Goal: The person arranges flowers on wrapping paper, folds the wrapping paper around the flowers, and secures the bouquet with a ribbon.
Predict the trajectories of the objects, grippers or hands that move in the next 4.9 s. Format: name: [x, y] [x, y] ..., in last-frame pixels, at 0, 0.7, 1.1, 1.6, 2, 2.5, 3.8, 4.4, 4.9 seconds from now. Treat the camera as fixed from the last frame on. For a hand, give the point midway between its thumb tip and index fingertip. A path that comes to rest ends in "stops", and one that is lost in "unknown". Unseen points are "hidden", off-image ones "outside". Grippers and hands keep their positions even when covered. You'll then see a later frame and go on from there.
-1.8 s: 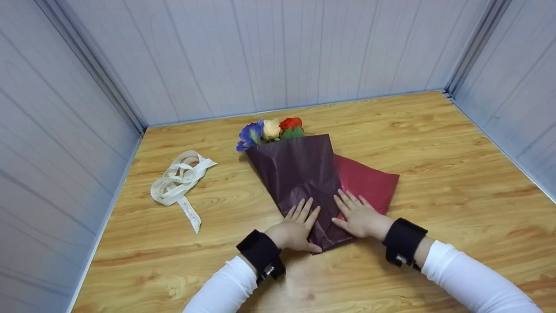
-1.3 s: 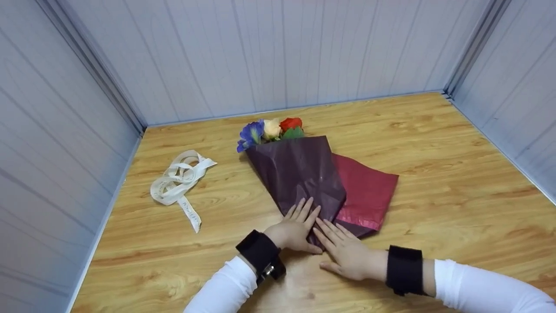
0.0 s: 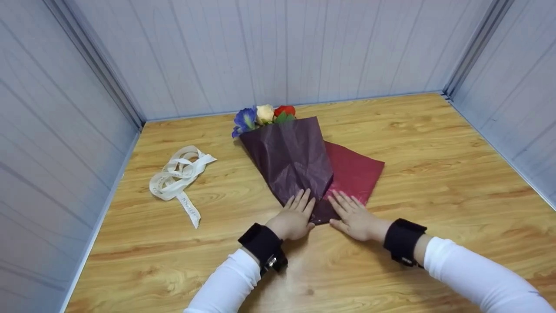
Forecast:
dark purple and red wrapping paper: [301, 168] [304, 165] [304, 172] [304, 180] stops
left hand: [312, 210] [315, 228] [319, 247] [298, 209] [305, 198] [281, 172] [249, 165] [288, 208] [308, 231]
right hand: [327, 207] [298, 202] [300, 215] [303, 218] stops

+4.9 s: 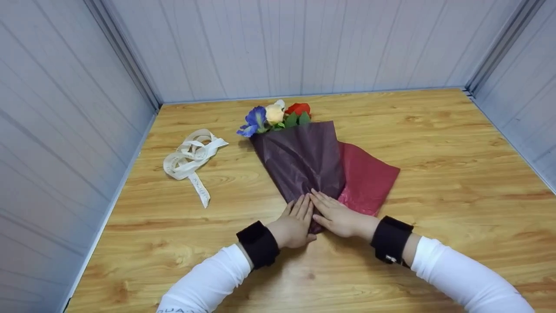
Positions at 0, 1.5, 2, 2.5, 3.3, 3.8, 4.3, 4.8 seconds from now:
dark purple and red wrapping paper: [313, 169] [313, 164] [315, 162] [304, 161] [294, 162] stops
right hand: [310, 204] [379, 161] unknown

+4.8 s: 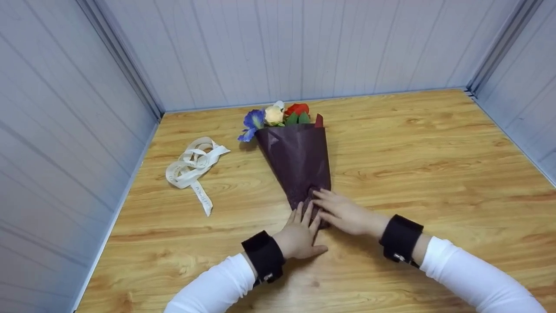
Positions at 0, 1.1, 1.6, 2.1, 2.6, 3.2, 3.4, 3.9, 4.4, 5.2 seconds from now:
right hand: [313, 206] [310, 188] [313, 185] [325, 167] [328, 155] [330, 155] [333, 157] [335, 150] [327, 148] [295, 171]

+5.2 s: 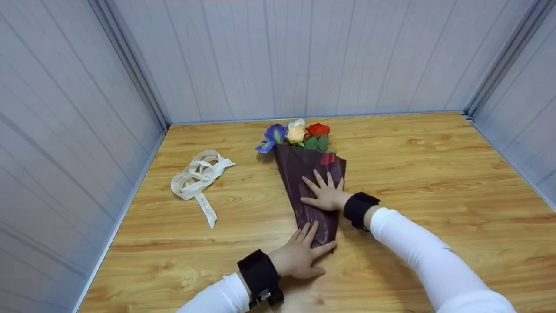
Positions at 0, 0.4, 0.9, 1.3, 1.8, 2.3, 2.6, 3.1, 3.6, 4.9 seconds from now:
right hand: [300, 186] [303, 173] [305, 170] [309, 187] [316, 223] [319, 252] [321, 256] [320, 226] [319, 226] [323, 187]

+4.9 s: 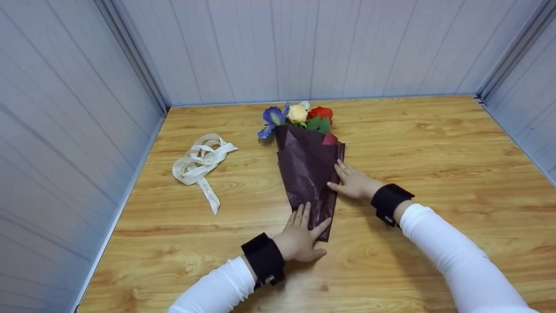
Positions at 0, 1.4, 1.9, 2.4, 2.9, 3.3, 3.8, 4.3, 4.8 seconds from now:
dark purple and red wrapping paper: [311, 174] [310, 176] [309, 176] [309, 176] [309, 175] [309, 175] [310, 175] [314, 171] [331, 159]
bunch of artificial flowers: [297, 116] [297, 116] [297, 116] [297, 116] [297, 116] [297, 116] [297, 116] [297, 116] [321, 110]
right hand: [329, 173] [295, 187] [290, 169] [288, 163] [289, 176] [309, 194] [306, 230] [309, 223] [321, 208]

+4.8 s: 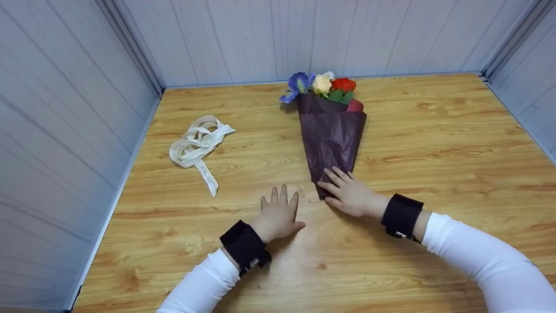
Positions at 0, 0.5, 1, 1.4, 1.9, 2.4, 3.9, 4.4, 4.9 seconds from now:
dark purple and red wrapping paper: [331, 139] [344, 128] [351, 125] [364, 117] [369, 112] stops
bunch of artificial flowers: [321, 87] [329, 81] [339, 78] [354, 72] [360, 68] stops
right hand: [320, 189] [335, 171] [336, 166] [345, 156] [350, 150] [354, 145] [364, 161] [359, 155] [349, 157]

